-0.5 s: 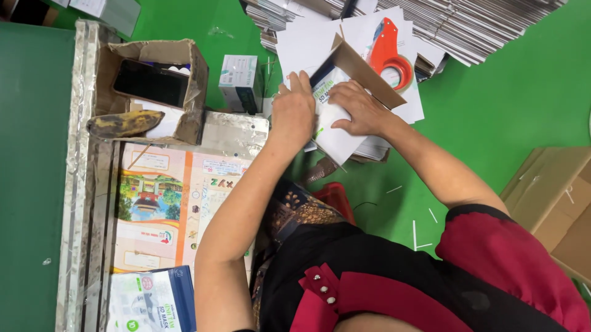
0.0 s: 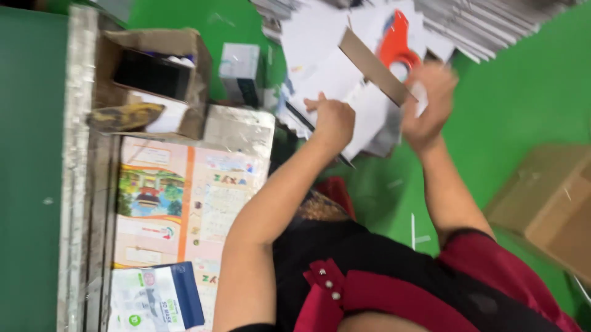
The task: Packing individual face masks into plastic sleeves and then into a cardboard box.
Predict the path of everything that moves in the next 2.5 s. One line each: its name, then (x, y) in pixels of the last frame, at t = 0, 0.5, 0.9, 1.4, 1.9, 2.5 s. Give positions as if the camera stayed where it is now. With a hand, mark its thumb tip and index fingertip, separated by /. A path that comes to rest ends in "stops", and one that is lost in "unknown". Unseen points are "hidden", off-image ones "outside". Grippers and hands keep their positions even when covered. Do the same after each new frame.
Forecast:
white and blue cardboard mask box: (344, 100) (342, 105) (333, 111) (347, 112) (345, 116) (337, 124)
orange tape dispenser: (396, 47) (396, 47) (396, 47) (392, 63) (343, 100) (337, 111)
left hand: (335, 123)/(330, 114) (337, 129)/(340, 107) (338, 137)/(342, 111) (338, 130)/(346, 110) (332, 117)/(334, 102) (328, 62)/(333, 73)
right hand: (405, 94)/(403, 85) (366, 124)/(359, 103) (374, 115)/(364, 98) (405, 72)/(407, 63) (390, 107)/(378, 93) (387, 115)/(377, 101)

